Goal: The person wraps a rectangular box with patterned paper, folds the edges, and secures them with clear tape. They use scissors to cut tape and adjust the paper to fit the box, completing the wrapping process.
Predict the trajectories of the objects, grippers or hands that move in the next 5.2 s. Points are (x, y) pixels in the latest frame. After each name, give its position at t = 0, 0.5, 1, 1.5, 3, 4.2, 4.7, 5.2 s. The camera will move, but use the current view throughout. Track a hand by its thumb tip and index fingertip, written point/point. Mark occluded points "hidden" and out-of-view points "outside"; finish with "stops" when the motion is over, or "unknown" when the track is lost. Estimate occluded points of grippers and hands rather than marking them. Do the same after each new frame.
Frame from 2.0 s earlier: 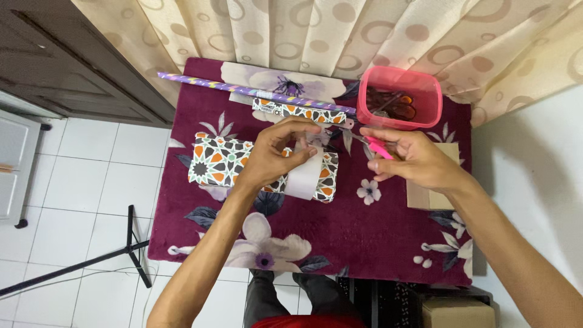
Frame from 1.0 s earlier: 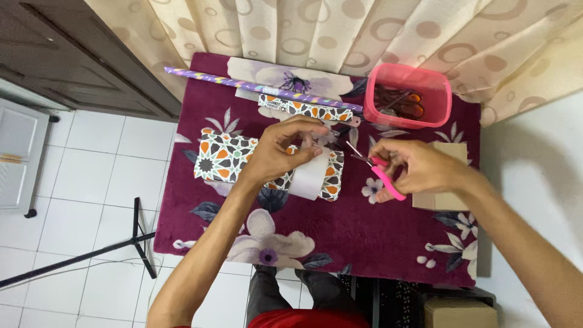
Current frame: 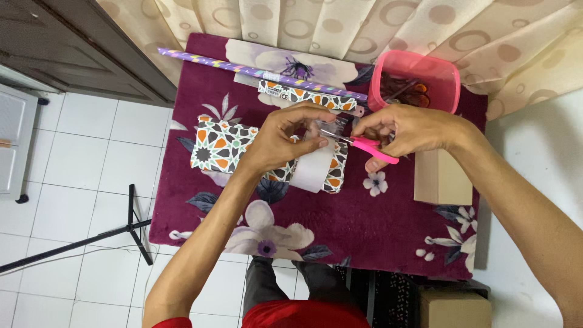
pink-handled scissors: (360, 144) (361, 145) (363, 148) (364, 147) (357, 148) (349, 148) (357, 163) (382, 198)
roll of clear tape: (312, 167) (313, 167) (314, 167) (313, 169) (313, 171) (313, 175) (315, 173) (349, 169)
piece of clear tape: hidden hidden hidden hidden hidden hidden (334, 126) (338, 143)
left hand: (324, 146)/(333, 118) (325, 144)/(333, 119) (326, 147)/(334, 119) (324, 148)/(334, 119) (328, 150)/(337, 121) (331, 153)/(341, 122) (331, 153)/(337, 113) (325, 163)/(332, 134)
right hand: (369, 173)/(352, 144) (371, 173)/(351, 149) (373, 178)/(355, 150) (373, 176)/(356, 155) (365, 177)/(349, 155) (355, 176)/(342, 154) (331, 192)/(341, 159) (356, 196)/(378, 184)

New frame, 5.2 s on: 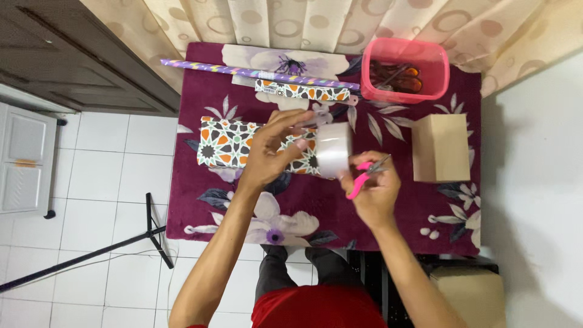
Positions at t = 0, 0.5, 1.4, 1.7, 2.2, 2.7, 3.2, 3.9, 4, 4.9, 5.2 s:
pink-handled scissors: (366, 173) (364, 164) (397, 165) (421, 169) (421, 220) (359, 276) (349, 270) (348, 264) stops
roll of clear tape: (333, 150) (370, 139) hidden hidden hidden (369, 145) stops
piece of clear tape: (315, 123) (307, 172) (337, 175) (358, 202) (338, 225) (313, 244) (306, 239) (316, 238) (317, 236) (321, 239) (322, 244)
left hand: (305, 143)/(308, 115) (306, 176)/(311, 166) (332, 198)/(317, 147) (356, 235)/(382, 207) (336, 241)/(356, 219) (299, 262)/(311, 234) (300, 258)/(310, 232) (301, 255)/(317, 233) (301, 254)/(316, 232) (308, 261)/(321, 233) (312, 268)/(326, 240)
right hand: (342, 174)/(360, 160) (363, 166)/(366, 151) (357, 174)/(381, 151) (375, 192)/(396, 161) (361, 225)/(389, 186) (352, 323)/(338, 271) (340, 319)/(343, 268) (338, 312)/(343, 267) (341, 308)/(347, 269) (346, 315)/(343, 270) (340, 311)/(341, 267)

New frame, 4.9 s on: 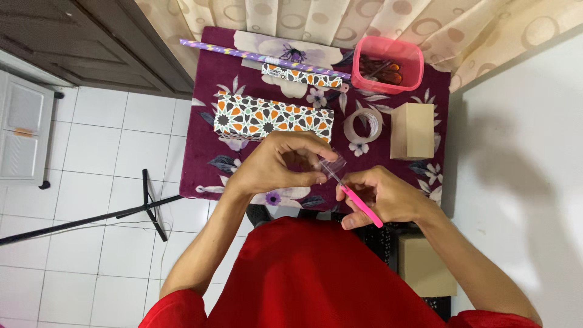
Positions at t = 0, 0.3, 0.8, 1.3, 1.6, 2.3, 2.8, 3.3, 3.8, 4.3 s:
pink-handled scissors: (352, 194) (350, 191) (349, 190) (349, 190) (352, 189) (340, 169) stops
piece of clear tape: (332, 165) (333, 168) (335, 169) (335, 169) (328, 169) (320, 155) (322, 165) (337, 164) (364, 140) (365, 137)
small snippet of clear tape: hidden hidden hidden hidden (341, 146) (320, 131) (319, 143) (332, 142) (328, 146) (316, 141)
left hand: (322, 182)/(334, 159) (325, 186)/(337, 164) (325, 186)/(338, 163) (326, 185)/(339, 162) (324, 179)/(336, 145) (314, 157)/(317, 131) (317, 168)/(319, 143) (330, 167)/(330, 143) (330, 167)/(325, 141) (327, 170)/(318, 138)
right hand: (345, 228)/(343, 203) (341, 225)/(342, 200) (338, 223)/(342, 197) (335, 219)/(345, 202) (344, 219)/(337, 181) (341, 181)/(342, 161) (333, 167)/(335, 161) (341, 165)/(341, 165) (365, 138)/(364, 140) (363, 135)/(366, 138)

